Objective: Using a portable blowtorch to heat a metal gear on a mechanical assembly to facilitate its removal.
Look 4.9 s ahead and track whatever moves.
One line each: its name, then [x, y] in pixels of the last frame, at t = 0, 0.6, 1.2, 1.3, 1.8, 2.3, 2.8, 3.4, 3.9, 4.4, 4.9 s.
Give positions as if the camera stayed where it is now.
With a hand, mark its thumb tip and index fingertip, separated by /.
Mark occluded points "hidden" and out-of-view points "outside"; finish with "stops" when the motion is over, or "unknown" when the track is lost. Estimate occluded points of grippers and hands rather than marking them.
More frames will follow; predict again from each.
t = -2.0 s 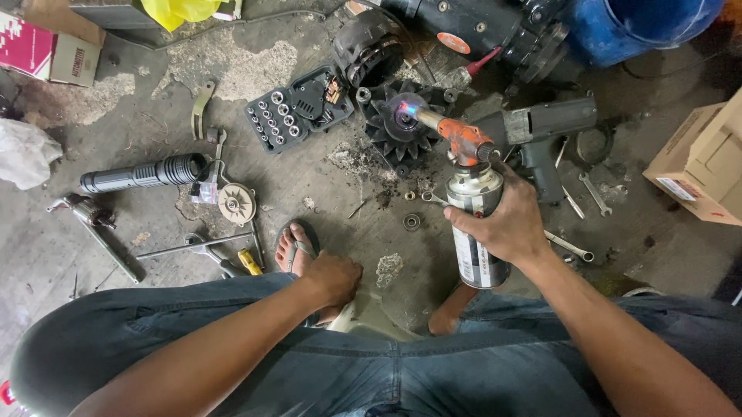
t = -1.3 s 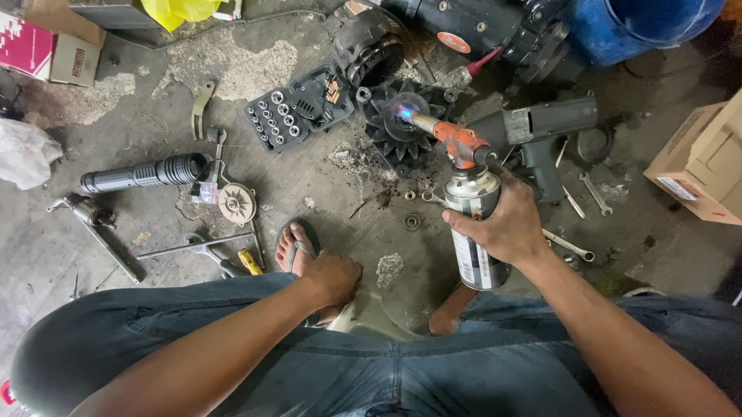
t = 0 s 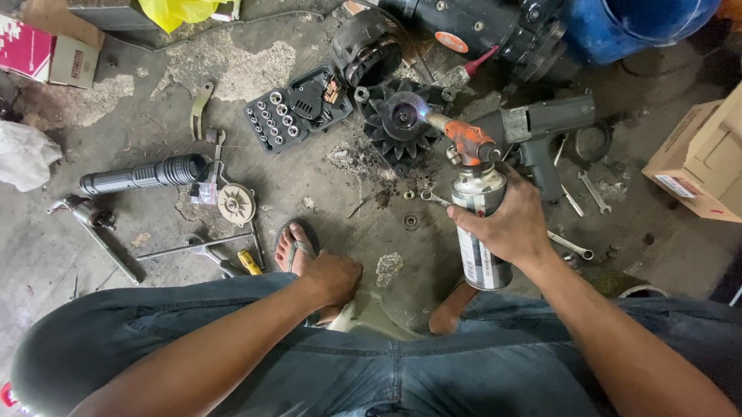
gas canister blowtorch with orange head: [478, 196] [477, 198] [465, 204] [464, 203] [460, 206] [460, 204] [460, 205] [464, 206] [471, 206] stops
left hand: [356, 283]/[347, 282] [355, 282]/[347, 281] [353, 283]/[347, 279] [354, 283]/[350, 277] [356, 285]/[349, 280] [354, 283]/[352, 276] [353, 283]/[348, 282] [358, 286]/[351, 285] [352, 285]/[352, 277] [355, 285]/[351, 277] [356, 280]/[357, 270]
right hand: [442, 212]/[467, 186] [440, 215]/[465, 193] [430, 225]/[456, 199] [430, 225]/[454, 201] [426, 228]/[452, 201] [428, 226]/[452, 201] [430, 227]/[453, 199] [431, 225]/[455, 188] [440, 226]/[461, 189] [438, 227]/[464, 188] [430, 230]/[466, 195]

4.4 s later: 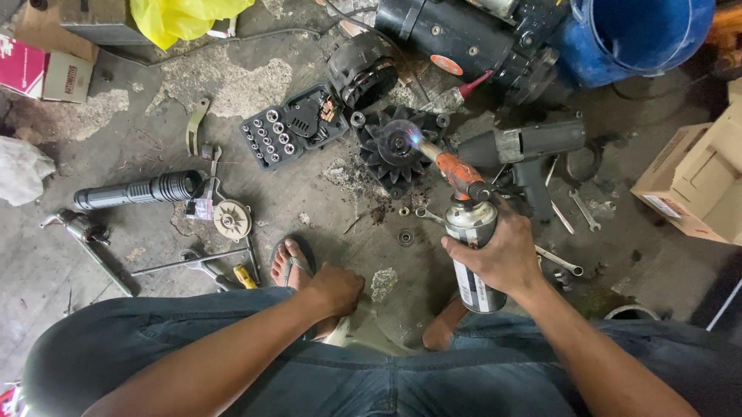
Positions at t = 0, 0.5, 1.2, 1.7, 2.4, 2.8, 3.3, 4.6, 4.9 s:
gas canister blowtorch with orange head: [471, 225] [468, 230] [452, 232] [453, 221] [464, 213] [470, 212] [472, 214] [456, 214] [460, 209]
left hand: [353, 299]/[349, 290] [355, 294]/[355, 283] [354, 293]/[354, 283] [354, 294]/[355, 283] [371, 219]/[350, 229] [283, 172]/[265, 170] [276, 154]/[261, 152] [291, 158]/[272, 156] [284, 162]/[273, 158]
right hand: [437, 245]/[461, 207] [428, 248]/[462, 213] [420, 254]/[447, 223] [422, 242]/[446, 208] [432, 235]/[454, 199] [441, 232]/[463, 200] [449, 236]/[471, 213] [433, 241]/[451, 207] [435, 229]/[455, 200]

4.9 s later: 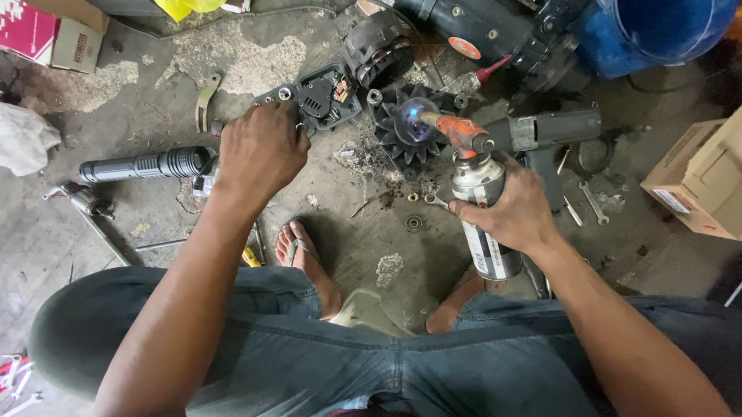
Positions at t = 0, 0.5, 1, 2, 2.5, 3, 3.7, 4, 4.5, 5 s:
gas canister blowtorch with orange head: [478, 185] [486, 184] [488, 184] [479, 190] [483, 187] [492, 184] [492, 190] [492, 190] [488, 195] [479, 194]
left hand: [299, 132]/[288, 128] [287, 160]/[281, 154] [287, 165]/[281, 157] [293, 165]/[287, 156] stops
right hand: [451, 204]/[472, 177] [455, 205]/[482, 178] [460, 200]/[478, 186] [459, 213]/[471, 178] [458, 209]/[476, 175] [465, 203]/[488, 182] [463, 207]/[489, 193] [465, 214]/[488, 193] [462, 215]/[485, 194] [453, 216]/[474, 189]

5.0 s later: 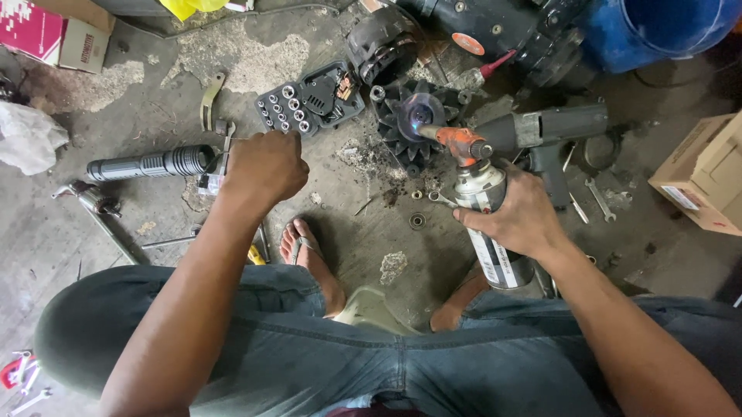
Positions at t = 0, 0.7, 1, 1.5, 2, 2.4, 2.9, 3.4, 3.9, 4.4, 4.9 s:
gas canister blowtorch with orange head: [480, 192] [479, 191] [479, 190] [486, 185] [493, 183] [496, 184] [497, 188] [497, 187] [494, 183] [491, 183] [488, 187]
right hand: [455, 215]/[476, 187] [453, 214]/[475, 186] [454, 215]/[475, 185] [461, 208]/[478, 178] [459, 202]/[489, 193] [466, 203]/[496, 204] [465, 206]/[494, 202] [469, 202]/[498, 204] [457, 201]/[492, 196] [461, 206]/[482, 184] [459, 208]/[479, 181]

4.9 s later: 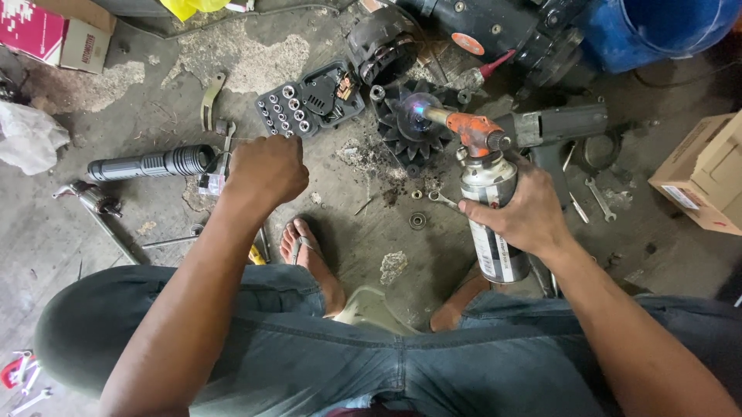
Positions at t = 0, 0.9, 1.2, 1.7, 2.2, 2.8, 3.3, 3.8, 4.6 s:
right hand: [459, 207]/[479, 181] [460, 209]/[475, 183] [458, 206]/[480, 177] [465, 204]/[488, 186] [466, 201]/[500, 199] [471, 209]/[492, 193] [465, 214]/[485, 193] [457, 218]/[473, 191] [458, 218]/[479, 192]

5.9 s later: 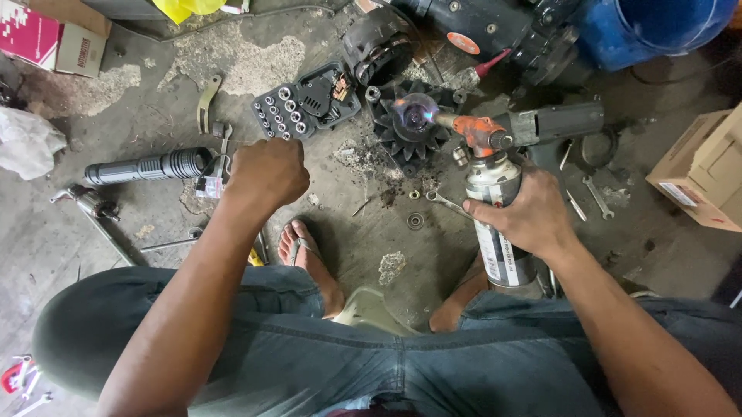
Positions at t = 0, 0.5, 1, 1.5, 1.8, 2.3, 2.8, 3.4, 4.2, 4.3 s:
gas canister blowtorch with orange head: [493, 188] [494, 185] [485, 191] [474, 200] [473, 200] [473, 203] [481, 198] [486, 191] [477, 198] [478, 199]
right hand: [464, 206]/[487, 195] [464, 204]/[488, 190] [455, 207]/[477, 178] [439, 220]/[467, 178] [445, 221]/[465, 181] [447, 225]/[465, 192] [451, 220]/[472, 184] [457, 209]/[477, 177] [452, 222]/[470, 182] [451, 221]/[468, 181]

